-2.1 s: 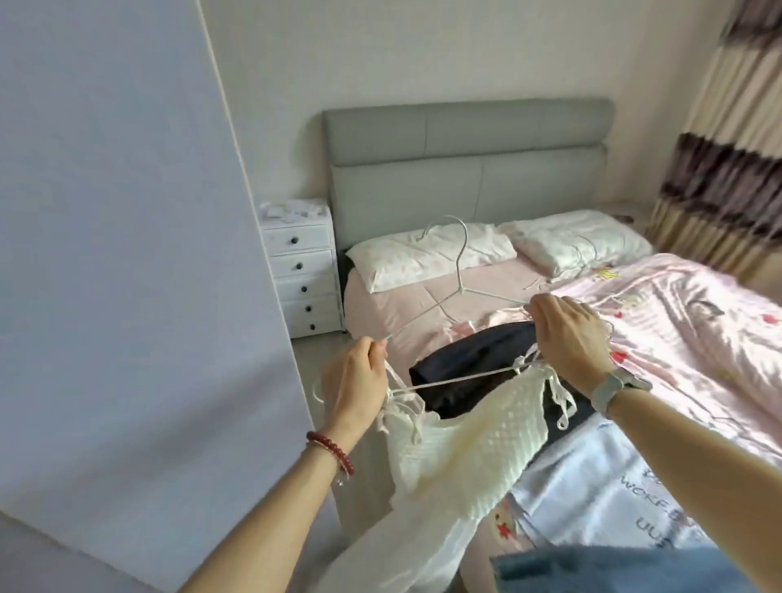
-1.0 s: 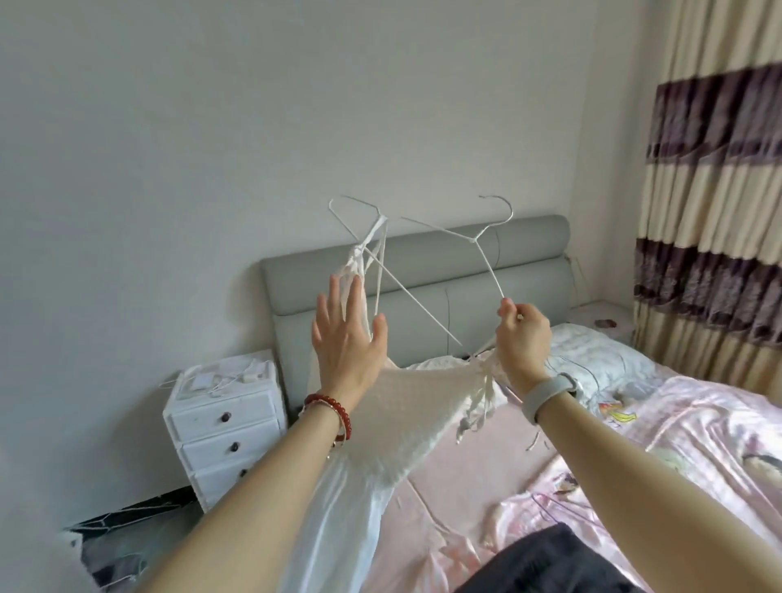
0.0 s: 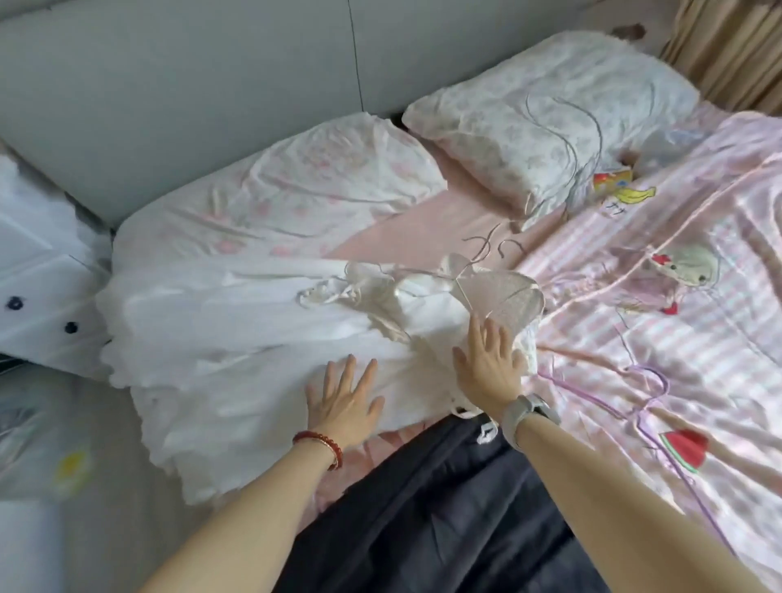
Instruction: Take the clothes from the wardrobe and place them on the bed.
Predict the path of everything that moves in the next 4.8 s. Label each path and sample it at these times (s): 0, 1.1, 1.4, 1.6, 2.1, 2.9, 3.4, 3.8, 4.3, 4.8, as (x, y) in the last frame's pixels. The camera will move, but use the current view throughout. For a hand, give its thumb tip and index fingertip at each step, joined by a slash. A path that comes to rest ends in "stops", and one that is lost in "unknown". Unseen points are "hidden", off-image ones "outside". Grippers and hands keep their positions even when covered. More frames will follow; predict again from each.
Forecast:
left hand: (378, 392)/(372, 355) outside unknown
right hand: (458, 345)/(477, 311) outside unknown

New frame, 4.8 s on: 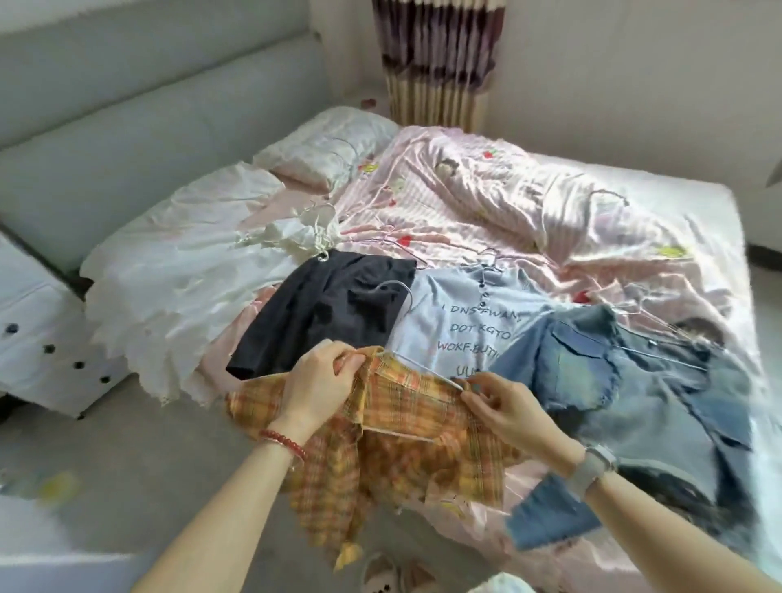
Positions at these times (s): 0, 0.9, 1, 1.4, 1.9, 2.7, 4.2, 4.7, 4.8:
orange plaid shirt on hanger: (385, 446) (497, 275) (486, 291) (471, 354) (458, 349) stops
left hand: (359, 353)/(356, 356) (488, 155)/(489, 152) (484, 188)/(485, 186) (480, 275)/(475, 260) (442, 266)/(441, 251) outside unknown
right hand: (459, 391)/(459, 382) (577, 155)/(575, 155) (558, 190)/(554, 193) (503, 287)/(511, 275) (472, 274)/(475, 262) outside unknown

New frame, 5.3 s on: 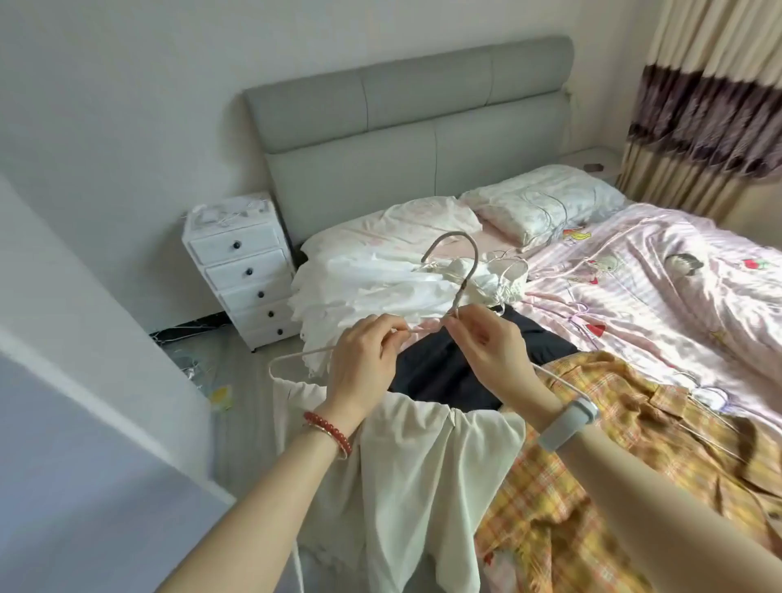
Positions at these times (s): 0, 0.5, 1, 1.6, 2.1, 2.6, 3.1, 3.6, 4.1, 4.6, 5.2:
beige trousers on hanger: (415, 477) (498, 336) (477, 361) (498, 351) stops
cream dress on teal hanger: outside outside outside outside outside outside outside outside outside outside (421, 458)
left hand: (399, 332)/(403, 330) (543, 217)/(544, 203) (539, 331)/(528, 313) (506, 342)/(501, 331) (400, 431)/(391, 415) outside unknown
right hand: (445, 317)/(457, 338) (595, 204)/(589, 209) (556, 304)/(563, 292) (537, 339)/(539, 324) (429, 423)/(419, 403) outside unknown

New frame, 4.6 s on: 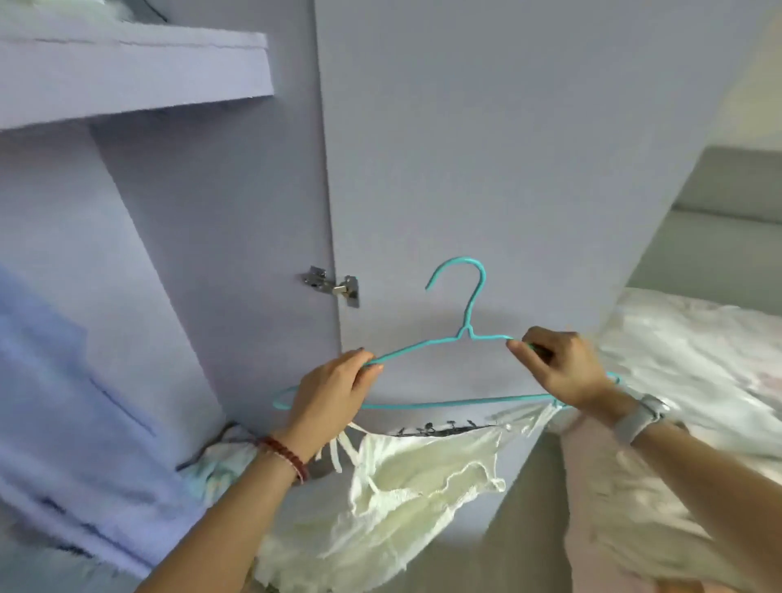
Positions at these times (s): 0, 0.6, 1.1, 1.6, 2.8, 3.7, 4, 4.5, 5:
cream dress on teal hanger: (379, 507) (716, 592) (687, 431) outside (748, 422) stops
left hand: (375, 361)/(368, 362) outside outside outside outside (750, 456)/(742, 439) (589, 508)/(574, 486) (332, 557)/(306, 531) (19, 447)/outside
right hand: (507, 339)/(531, 361) outside outside outside outside outside (644, 510)/(625, 494) (407, 506)/(386, 488) (94, 332)/(108, 339)

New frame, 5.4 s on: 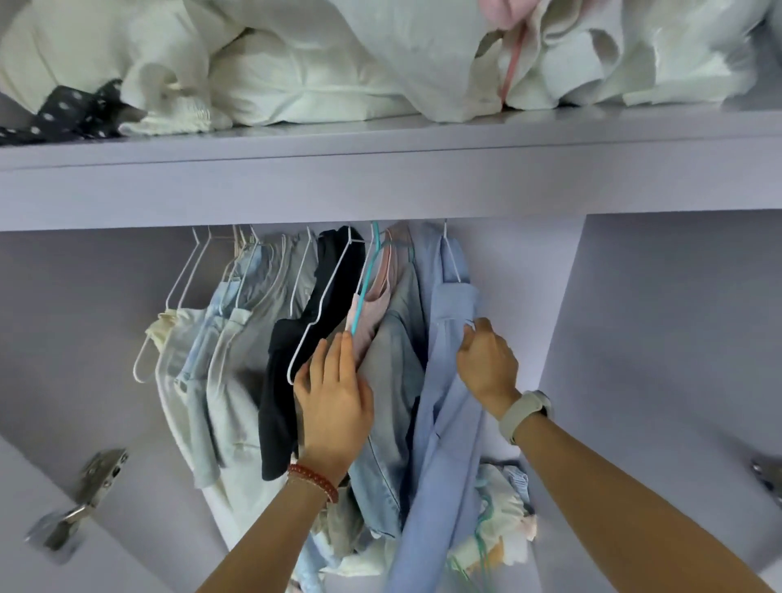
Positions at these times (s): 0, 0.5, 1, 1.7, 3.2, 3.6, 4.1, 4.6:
light blue shirt on hanger: (446, 422) (477, 426) outside outside hidden hidden hidden hidden
left hand: (356, 386)/(346, 342) (406, 373)/(410, 334) (560, 510)/(560, 521) outside unknown
right hand: (473, 323)/(478, 329) (532, 385)/(528, 391) outside unknown

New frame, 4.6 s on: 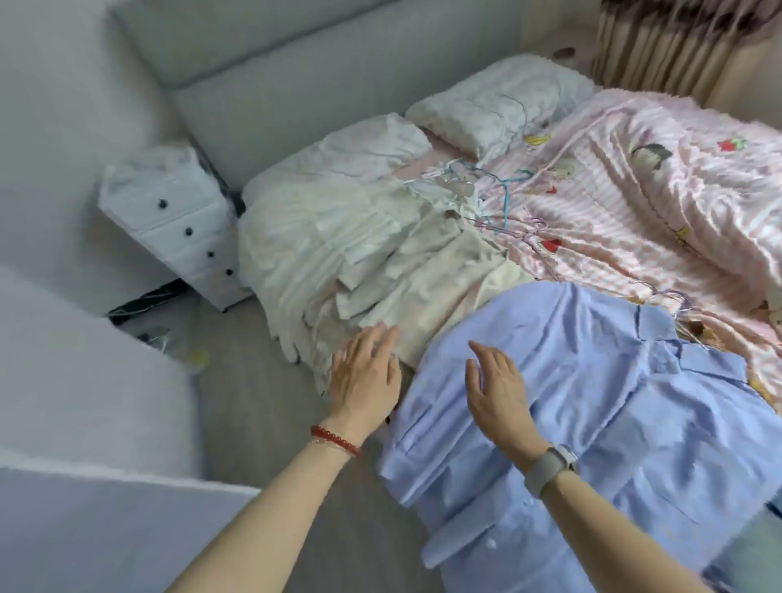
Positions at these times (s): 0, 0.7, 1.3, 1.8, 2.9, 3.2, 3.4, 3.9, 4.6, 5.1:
blue jeans on teal hanger: hidden hidden hidden hidden outside outside outside outside (134, 443) (333, 276)
right hand: (471, 360)/(472, 342) outside unknown

